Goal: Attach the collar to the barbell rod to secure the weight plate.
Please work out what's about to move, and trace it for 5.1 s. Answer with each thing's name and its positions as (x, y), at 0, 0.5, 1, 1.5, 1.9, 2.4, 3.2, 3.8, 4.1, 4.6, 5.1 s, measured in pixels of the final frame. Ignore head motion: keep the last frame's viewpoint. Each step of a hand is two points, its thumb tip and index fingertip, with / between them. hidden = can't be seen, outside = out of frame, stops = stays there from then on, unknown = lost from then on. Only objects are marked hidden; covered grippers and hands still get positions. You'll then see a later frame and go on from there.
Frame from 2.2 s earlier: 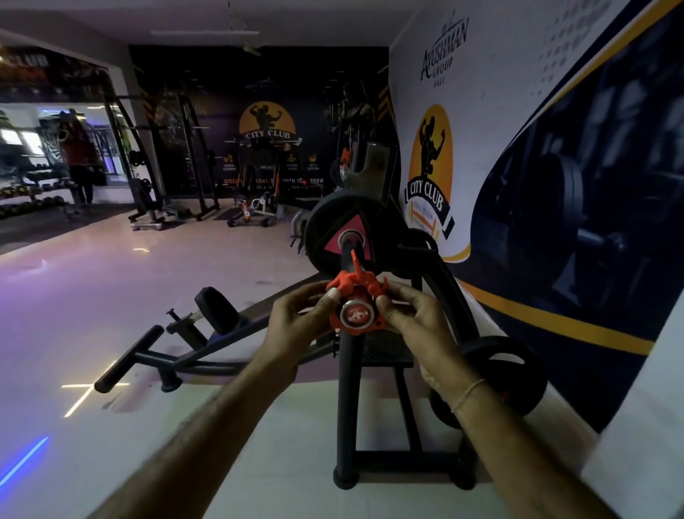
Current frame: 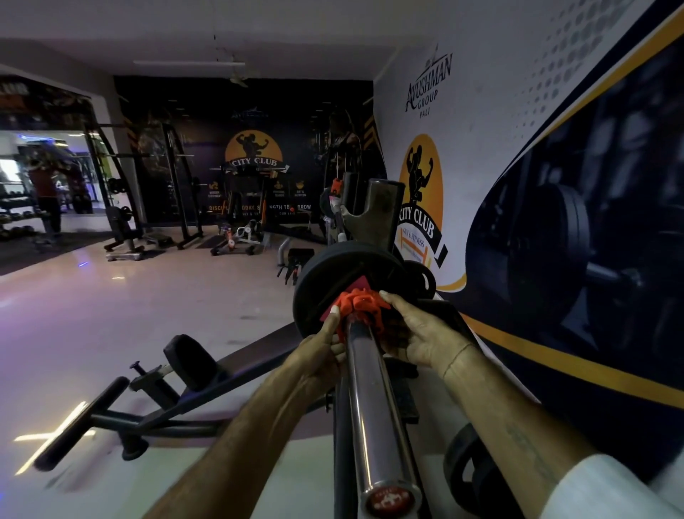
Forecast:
left hand: (351, 310)/(355, 336) (331, 306)/(340, 335) (145, 308)/(123, 268) outside outside outside outside outside/(5, 273) (52, 261)/(61, 262) (135, 241)/(145, 243) (196, 226)/(205, 227)
right hand: (373, 297)/(374, 316) (400, 282)/(392, 305) (212, 281)/(214, 278) (4, 429)/(43, 391) outside outside outside (21, 279)/(34, 280) (68, 268)/(80, 271) (144, 247)/(154, 250) (198, 230)/(207, 232)

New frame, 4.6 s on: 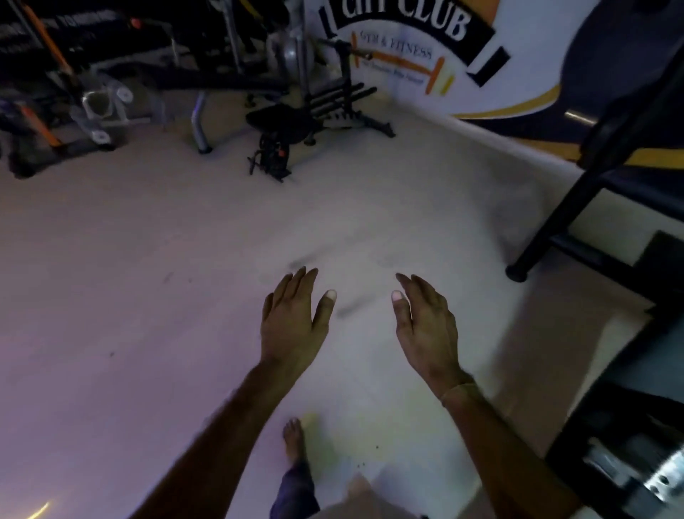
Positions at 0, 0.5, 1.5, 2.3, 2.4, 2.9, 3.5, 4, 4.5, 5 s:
left hand: (328, 292)/(313, 272) (350, 125)/(350, 121) (421, 25)/(428, 25) outside outside outside outside outside outside outside
right hand: (399, 295)/(401, 280) (394, 140)/(405, 139) (439, 26)/(452, 32) (512, 6)/(527, 12) outside/(535, 4) outside outside outside outside outside

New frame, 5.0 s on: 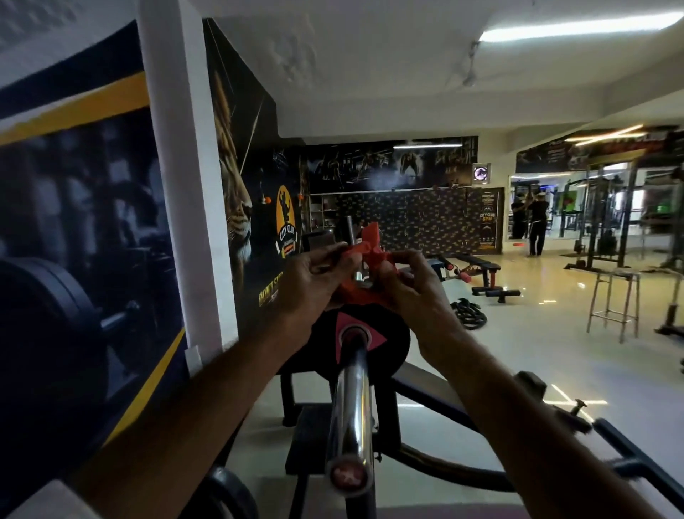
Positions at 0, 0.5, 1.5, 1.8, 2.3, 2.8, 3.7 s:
red barbell collar: (367, 273) (352, 437) (354, 368) (355, 342) (355, 338) stops
left hand: (359, 254)/(353, 244) (307, 456)/(327, 416) (335, 365)/(341, 370) (345, 332)/(348, 348) (339, 331)/(352, 348) (342, 338)/(350, 343) (342, 333)/(356, 346)
right hand: (382, 267)/(381, 265) (394, 470)/(375, 423) (370, 368)/(370, 359) (366, 342)/(371, 345) (337, 309)/(354, 341) (360, 308)/(368, 331) (375, 330)/(373, 345)

